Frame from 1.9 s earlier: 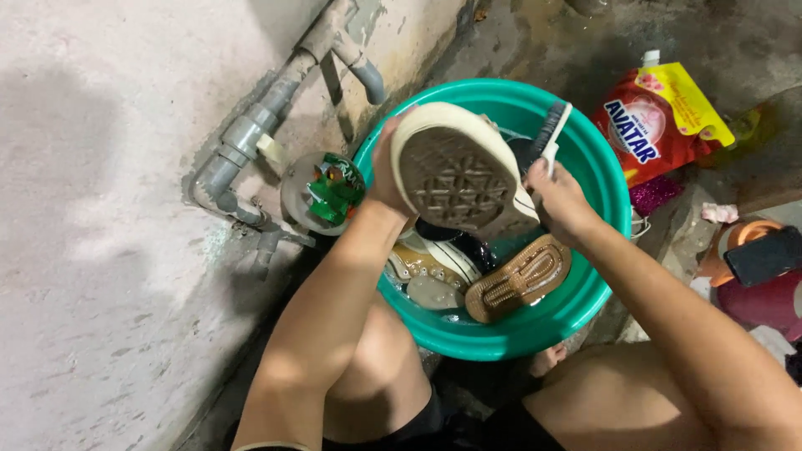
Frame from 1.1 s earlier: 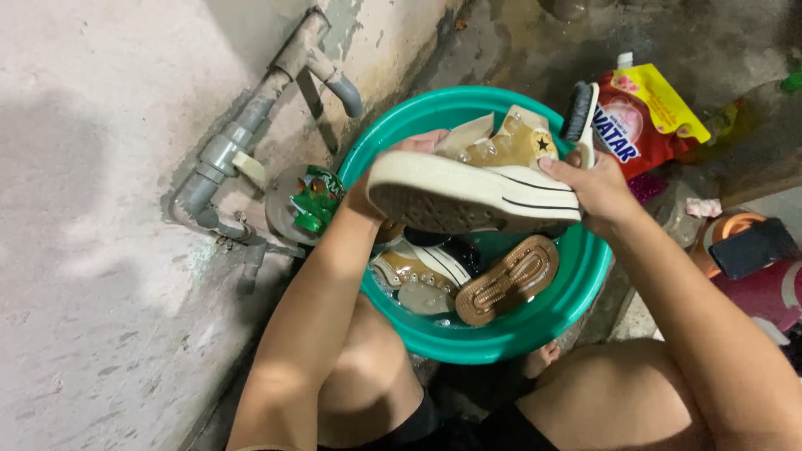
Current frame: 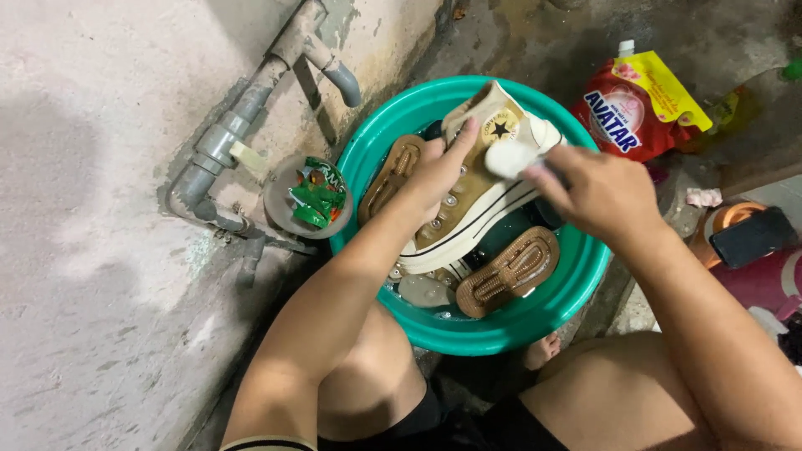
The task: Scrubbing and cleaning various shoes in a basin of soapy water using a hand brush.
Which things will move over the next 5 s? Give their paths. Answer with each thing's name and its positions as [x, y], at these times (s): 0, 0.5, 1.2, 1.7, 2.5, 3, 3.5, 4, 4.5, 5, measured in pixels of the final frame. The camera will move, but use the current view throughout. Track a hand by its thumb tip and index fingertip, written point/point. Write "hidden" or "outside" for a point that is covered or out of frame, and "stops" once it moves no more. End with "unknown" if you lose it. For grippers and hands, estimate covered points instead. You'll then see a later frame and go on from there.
tan and cream high-top sneaker: [474, 184] [463, 194] [473, 187] [468, 181] [472, 168] [469, 160] [462, 151] [468, 165] [490, 178] [513, 195]
white scrub brush with dark bristles: [524, 163] [498, 190] [493, 214] [499, 199] [489, 210] [515, 168] [522, 162] [512, 191] [587, 123] [569, 138]
left hand: [471, 124]/[477, 145] [486, 132]/[482, 152] [477, 128]/[474, 149] [472, 121]/[467, 152] [436, 108]/[432, 135] [445, 85]/[436, 116] [411, 95]/[414, 108] [437, 101]/[428, 124] [484, 141]/[499, 138] [494, 152]/[531, 168]
right hand: [533, 169]/[554, 163] [503, 196]/[526, 187] [497, 224]/[519, 211] [500, 208]/[525, 200] [489, 217]/[515, 215] [516, 182]/[545, 182] [519, 178]/[552, 180] [518, 206]/[540, 203] [600, 136]/[573, 158] [572, 153]/[583, 174]

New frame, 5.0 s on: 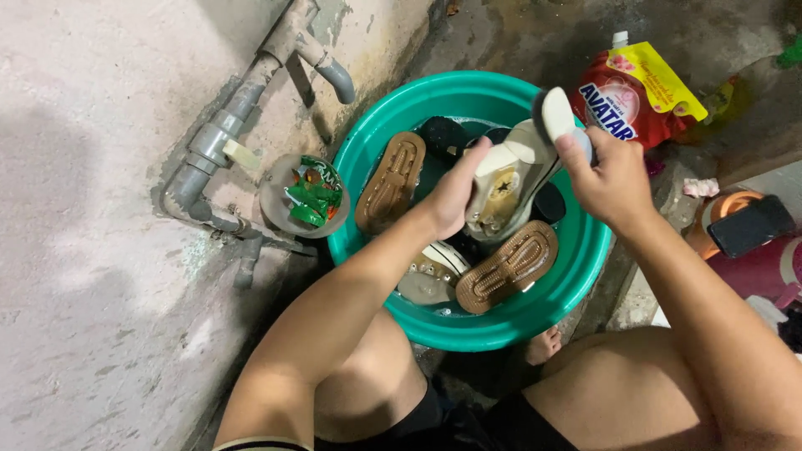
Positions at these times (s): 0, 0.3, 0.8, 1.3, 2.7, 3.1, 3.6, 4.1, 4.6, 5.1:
tan and cream high-top sneaker: [508, 185] [464, 149] [466, 139] [459, 150] [468, 169] [472, 155] [485, 162] [468, 161] [482, 165] [445, 159]
white scrub brush with dark bristles: [563, 125] [532, 164] [572, 117] [495, 175] [521, 146] [518, 181] [514, 214] [513, 211] [543, 154] [504, 130]
left hand: [486, 142]/[525, 158] [507, 194]/[506, 205] [513, 188]/[483, 210] [448, 129]/[464, 124] [430, 110]/[478, 126] [418, 106]/[452, 116] [436, 107]/[477, 126] [419, 108]/[460, 125] [469, 119]/[488, 131] [495, 197]/[495, 200]
right hand: [566, 141]/[578, 162] [538, 181]/[559, 198] [568, 132]/[593, 160] [500, 191]/[523, 195] [519, 164]/[553, 166] [510, 197]/[538, 195] [526, 225]/[530, 215] [531, 222]/[525, 205] [550, 174]/[564, 144] [527, 154]/[521, 123]

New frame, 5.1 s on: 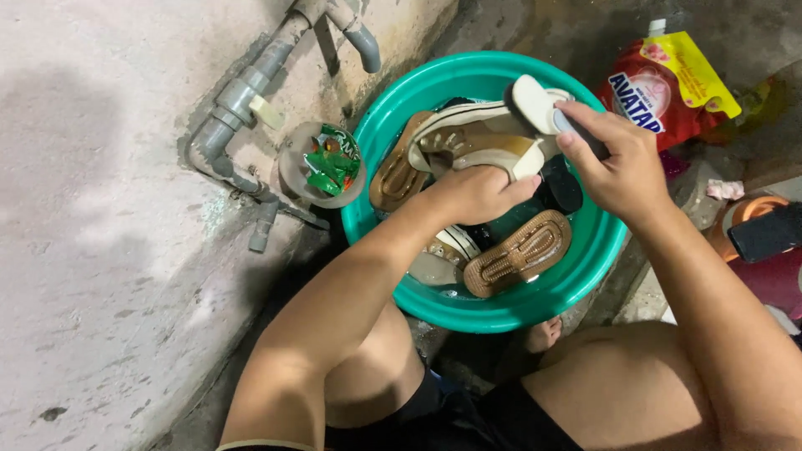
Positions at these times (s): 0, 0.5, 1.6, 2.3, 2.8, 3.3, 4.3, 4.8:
tan and cream high-top sneaker: [480, 138] [460, 139] [473, 127] [456, 137] [455, 129] [471, 133] [485, 146] [499, 130]
white scrub brush with dark bristles: [546, 113] [526, 132] [517, 118] [503, 120] [493, 123] [528, 119] [499, 112] [539, 88]
left hand: [529, 180]/[525, 185] [501, 189]/[497, 179] [544, 189]/[513, 190] [518, 178]/[482, 195] [523, 176]/[492, 185] [517, 180]/[514, 166] [492, 156]/[495, 154] [457, 78]/[488, 90]
right hand: [567, 140]/[565, 107] [546, 151]/[540, 127] [529, 143]/[535, 109] [522, 127]/[519, 114] [516, 135]/[510, 119] [556, 123]/[560, 112] [523, 125]/[519, 108] [557, 114]/[553, 89]

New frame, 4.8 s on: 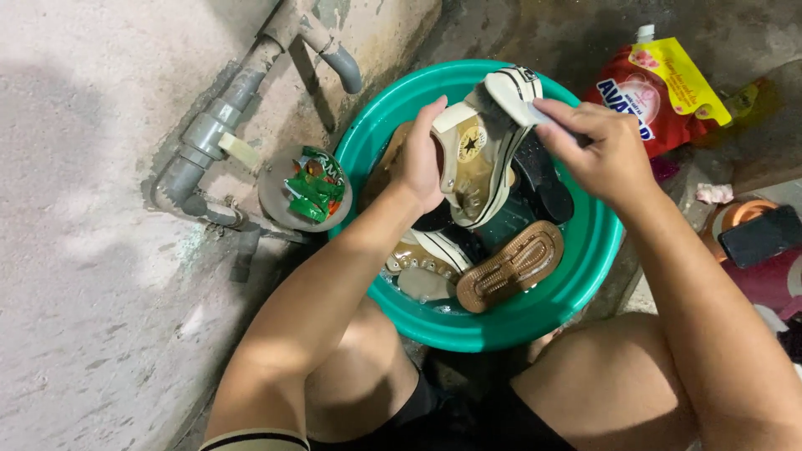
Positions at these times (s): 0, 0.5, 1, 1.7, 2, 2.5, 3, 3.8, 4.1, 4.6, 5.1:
tan and cream high-top sneaker: [484, 148] [479, 141] [473, 141] [475, 149] [473, 164] [467, 152] [480, 147] [478, 154] [454, 140] [482, 147] [486, 150]
white scrub brush with dark bristles: [521, 105] [482, 159] [493, 143] [501, 138] [491, 145] [532, 111] [486, 166] [502, 133] [534, 106] [521, 125] [579, 111]
left hand: [438, 99]/[470, 109] [422, 100]/[453, 108] [420, 99]/[449, 106] [426, 101]/[455, 110] [450, 98]/[487, 116] [428, 83]/[505, 115] [432, 96]/[473, 105] [447, 104]/[479, 110] [474, 120]/[498, 123] [437, 92]/[463, 108] [432, 88]/[475, 107]
right hand: [541, 131]/[535, 106] [501, 183]/[491, 151] [508, 171]/[502, 135] [513, 166]/[516, 143] [504, 166]/[503, 143] [538, 131]/[543, 133] [497, 180]/[500, 160] [506, 156]/[515, 135] [544, 129]/[546, 115] [514, 148]/[531, 145] [530, 142]/[561, 127]

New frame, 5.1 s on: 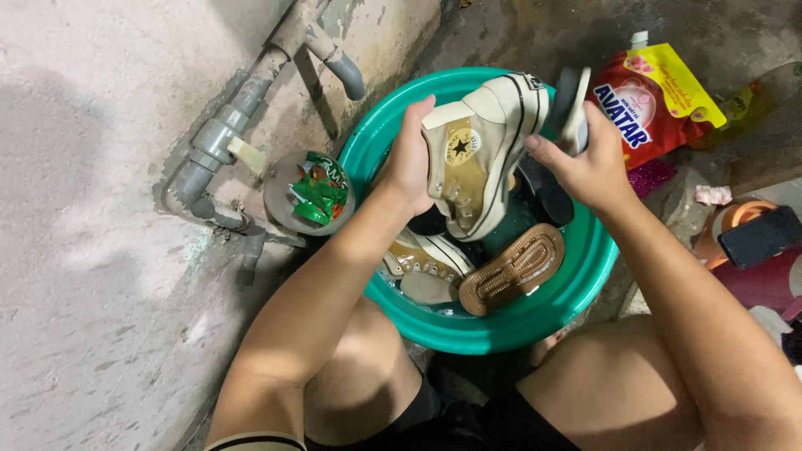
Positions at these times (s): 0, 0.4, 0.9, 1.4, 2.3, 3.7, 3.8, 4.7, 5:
tan and cream high-top sneaker: [482, 150] [501, 172] [554, 134] [568, 122] [565, 112] [470, 131] [464, 131] [472, 142] [473, 148]
white scrub brush with dark bristles: [573, 113] [611, 108] [685, 80] [702, 81] [713, 79] [587, 93] [546, 117] [525, 127] [510, 156]
left hand: [430, 90]/[471, 109] [431, 93]/[480, 113] [480, 156]/[484, 157] [464, 154]/[474, 148] [462, 121]/[467, 133] [441, 107]/[439, 134] [431, 104]/[438, 132] [462, 113]/[461, 149] [467, 124]/[459, 161]
right hand: [525, 143]/[555, 129] [529, 147]/[547, 125] [629, 91]/[613, 89] [647, 85]/[628, 86] [651, 80]/[640, 88] [556, 114]/[564, 130] [531, 144]/[560, 132] [523, 137]/[556, 149] [510, 176]/[535, 164]

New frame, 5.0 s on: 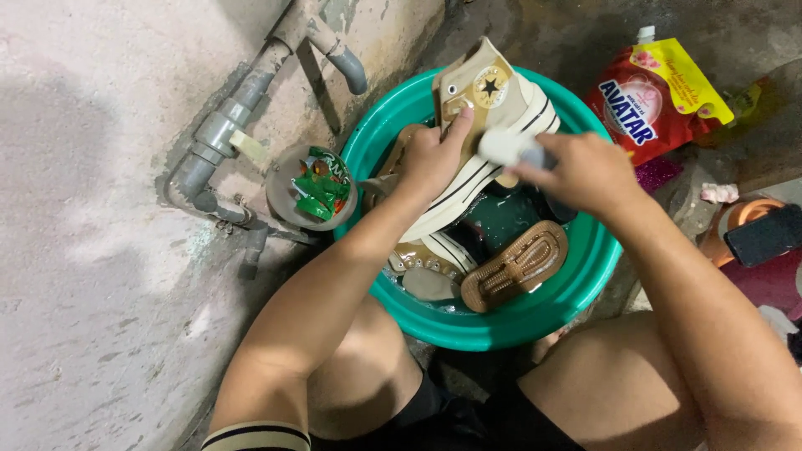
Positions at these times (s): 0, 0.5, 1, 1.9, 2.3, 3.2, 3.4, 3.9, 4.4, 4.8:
tan and cream high-top sneaker: [479, 140] [475, 139] [476, 140] [467, 135] [469, 134] [463, 132] [464, 130] [460, 126] [462, 128] [467, 130]
white scrub brush with dark bristles: [516, 149] [518, 135] [519, 133] [499, 149] [507, 143] [501, 148] [488, 166] [481, 186] [509, 126] [520, 116]
left hand: [472, 115]/[464, 155] [466, 111]/[462, 150] [470, 109]/[466, 150] [453, 106]/[454, 145] [456, 103]/[457, 138] [449, 102]/[449, 133] [437, 89]/[447, 129] [427, 88]/[439, 122] [434, 95]/[444, 128] [451, 90]/[447, 121]
right hand: [516, 170]/[541, 158] [515, 150]/[549, 152] [513, 152]/[543, 159] [490, 169]/[523, 173] [502, 159]/[536, 165] [494, 164]/[526, 166] [487, 180]/[511, 168] [491, 197]/[486, 171] [516, 147]/[520, 115] [525, 138]/[530, 101]

